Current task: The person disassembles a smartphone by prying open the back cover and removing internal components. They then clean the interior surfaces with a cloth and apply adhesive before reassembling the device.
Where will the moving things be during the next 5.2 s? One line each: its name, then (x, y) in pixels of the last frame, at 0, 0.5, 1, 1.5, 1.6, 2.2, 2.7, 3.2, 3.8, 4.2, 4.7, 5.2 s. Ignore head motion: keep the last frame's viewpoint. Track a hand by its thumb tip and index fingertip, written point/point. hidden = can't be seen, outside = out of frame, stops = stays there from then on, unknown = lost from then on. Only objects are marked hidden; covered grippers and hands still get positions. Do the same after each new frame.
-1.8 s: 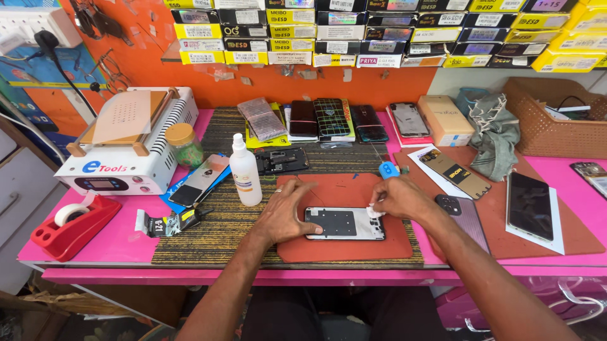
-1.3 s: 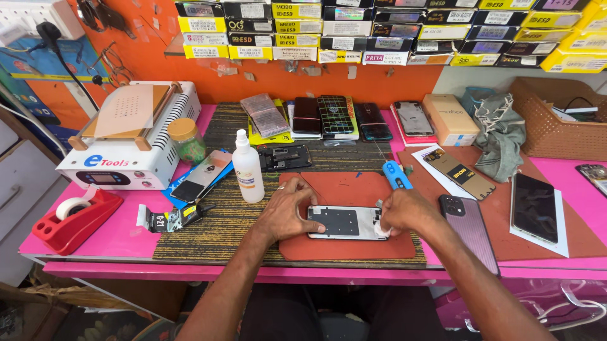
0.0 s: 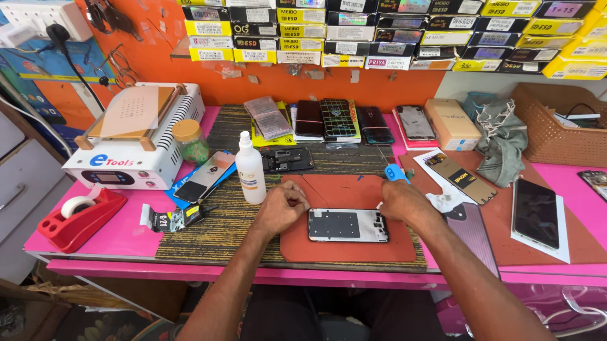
small metal scraper blade: (380, 206) (329, 218) (317, 228) (318, 236) (318, 236) (323, 237) (316, 235) (323, 237) hidden hidden hidden hidden
left hand: (303, 207)/(307, 208) (306, 208)/(307, 208) (306, 211)/(308, 209) (306, 211)/(308, 209) (306, 211)/(308, 209) (307, 211)/(308, 209) (310, 212)/(307, 211) (313, 215)/(312, 211) stops
right hand: (385, 205)/(387, 199) (328, 215)/(329, 210) (318, 227)/(315, 221) (319, 236)/(313, 232) (319, 236)/(313, 233) (331, 234)/(318, 234) (319, 235)/(313, 232) (341, 236)/(327, 236) (338, 237)/(325, 237) (353, 232)/(343, 232) (353, 234)/(344, 233) (371, 235)/(356, 235)

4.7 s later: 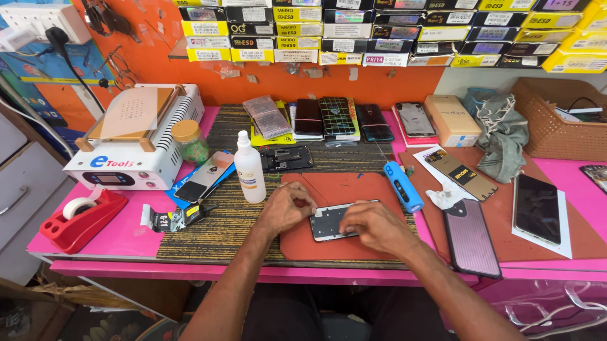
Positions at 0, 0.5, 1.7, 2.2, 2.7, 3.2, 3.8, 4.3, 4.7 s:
small metal scraper blade: hidden hidden (383, 235) (389, 228) (353, 238) (392, 221) (395, 226) (409, 218) (387, 205)
left hand: (313, 212)/(313, 208) (314, 213)/(314, 209) (314, 212)/(313, 209) (336, 234)/(327, 209) (334, 233)/(325, 209) (357, 252)/(361, 238) (350, 239)/(347, 231) (349, 209)/(345, 202) (359, 215)/(359, 211)
right hand: (353, 231)/(344, 230) (371, 231)/(356, 232) (400, 239)/(385, 236) (398, 238)/(388, 225) (360, 254)/(352, 239) (395, 220)/(393, 210) (397, 224)/(395, 213) (409, 222)/(412, 210) (389, 207)/(388, 197)

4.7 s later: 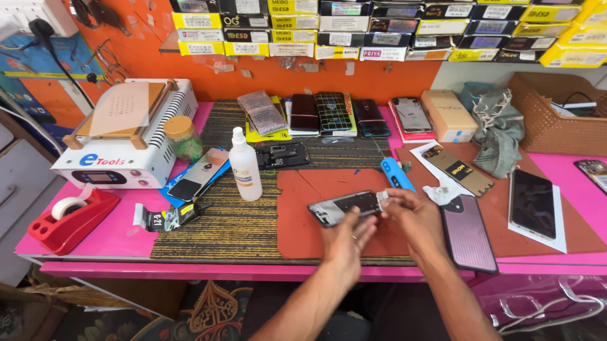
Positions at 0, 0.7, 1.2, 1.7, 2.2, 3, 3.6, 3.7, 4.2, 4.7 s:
opened smartphone frame: (345, 208) (348, 218) (347, 220) (345, 220) (344, 221) (342, 221) (343, 219) stops
small metal scraper blade: (383, 200) (368, 191) (363, 197) (361, 197) (357, 200) (342, 209) (343, 207) (342, 207) (341, 208) (337, 213)
left hand: (355, 211)/(355, 207) (314, 202)/(318, 198) (323, 201)/(315, 201) (321, 199)/(315, 200) (319, 198)/(316, 198) (315, 195)/(316, 193) stops
right hand: (385, 202)/(384, 192) (367, 190)/(370, 191) (368, 192)/(368, 190) (366, 192)/(366, 190) (362, 194)/(362, 192) (349, 203)/(348, 202) (348, 203)/(349, 201) (347, 203)/(348, 201) (345, 203)/(345, 201) (340, 205)/(340, 205)

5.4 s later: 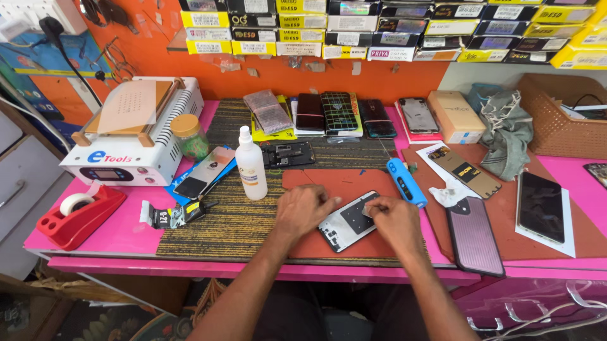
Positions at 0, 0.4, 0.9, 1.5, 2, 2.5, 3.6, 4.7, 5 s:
small white cleaning cloth: (447, 194) (434, 190) (435, 181) (382, 195) (325, 213) (343, 204) (364, 194) (396, 217) (388, 234)
small metal scraper blade: (367, 211) (386, 236) stops
left hand: (339, 201)/(323, 203) (336, 207)/(331, 207) (339, 208)/(335, 208) (315, 214)/(338, 207) (304, 188)/(311, 185) (327, 228)/(323, 184) (330, 216)/(325, 188) (339, 232)/(334, 208) (340, 233)/(333, 210)
right hand: (371, 207)/(371, 203) (432, 191)/(426, 178) (439, 176)/(445, 171) (382, 198)/(385, 197) (328, 216)/(325, 212) (344, 203)/(343, 199) (362, 195)/(363, 190) (401, 211)/(392, 209) (388, 229)/(383, 224)

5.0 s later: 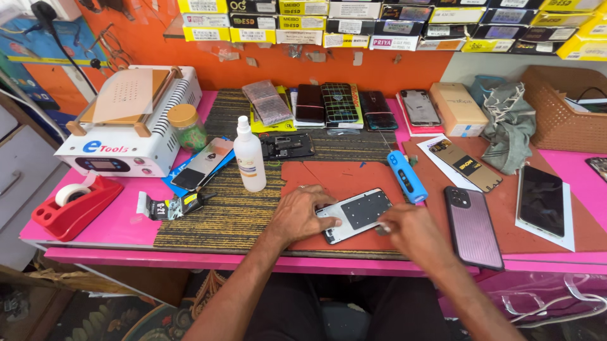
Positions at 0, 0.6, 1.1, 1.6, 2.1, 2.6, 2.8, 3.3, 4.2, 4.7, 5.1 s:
opened smartphone frame: (355, 215) (353, 216) (358, 217) (361, 212) (363, 214) (362, 214) (355, 219) (355, 209) (355, 207) (343, 206) (339, 208)
small white cleaning cloth: (387, 227) (357, 228) (333, 229) (320, 227) (318, 224) (335, 205) (361, 195) (435, 173) (407, 168) (401, 170) (388, 197)
left hand: (339, 227)/(332, 203) (326, 210)/(330, 202) (318, 202)/(326, 197) (321, 208)/(329, 204) (309, 198)/(322, 194) (335, 214)/(326, 191) (346, 246)/(332, 190) (329, 229)/(328, 176) (387, 223)/(386, 193) (347, 194)/(342, 184) (316, 193)/(307, 186)
right hand: (388, 223)/(382, 218) (358, 230)/(349, 222) (330, 227)/(327, 221) (325, 227)/(324, 227) (323, 227)/(320, 223) (335, 202)/(335, 197) (363, 194)/(364, 192) (440, 168)/(439, 163) (401, 171)/(404, 162) (400, 176)/(393, 163) (383, 178)/(382, 172)

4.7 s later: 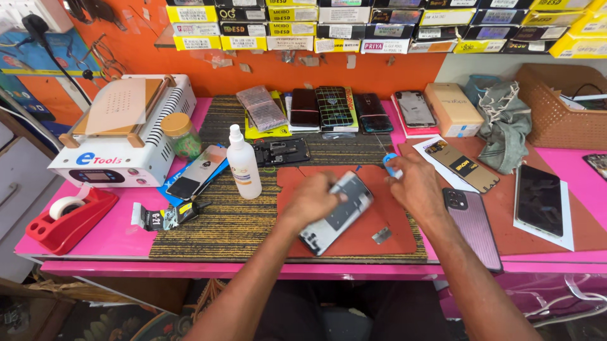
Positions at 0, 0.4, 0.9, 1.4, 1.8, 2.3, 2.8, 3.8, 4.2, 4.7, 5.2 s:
opened smartphone frame: (338, 213) (332, 216) (336, 229) stops
small white cleaning cloth: (396, 174) (384, 202) (384, 199) (384, 196) (396, 188) (394, 187) (390, 192) (382, 201) (385, 200) (390, 198) (390, 198)
crumpled black adhesive tube: (164, 216) (164, 216) (164, 216) (164, 216) (164, 216) (164, 216) (164, 216) (166, 209) (207, 200) (312, 206) (345, 211)
left hand: (343, 200)/(338, 189) (311, 200)/(302, 193) (321, 177)/(325, 178) (338, 175)/(337, 171) (348, 201)/(344, 201) (335, 198)/(333, 201) (331, 208)/(328, 206) (211, 210)/(210, 204) (241, 207)/(240, 197) (304, 210)/(307, 198) (326, 209)/(331, 200)
right hand: (396, 181)/(388, 167) (379, 183)/(377, 177) (386, 200)/(373, 187) (374, 197)/(371, 191) (357, 202)/(353, 198) (361, 199)/(358, 200) (356, 197)/(355, 193) (380, 190)/(376, 183) (376, 197)/(375, 189) (337, 200)/(328, 191) (377, 192)/(342, 202)

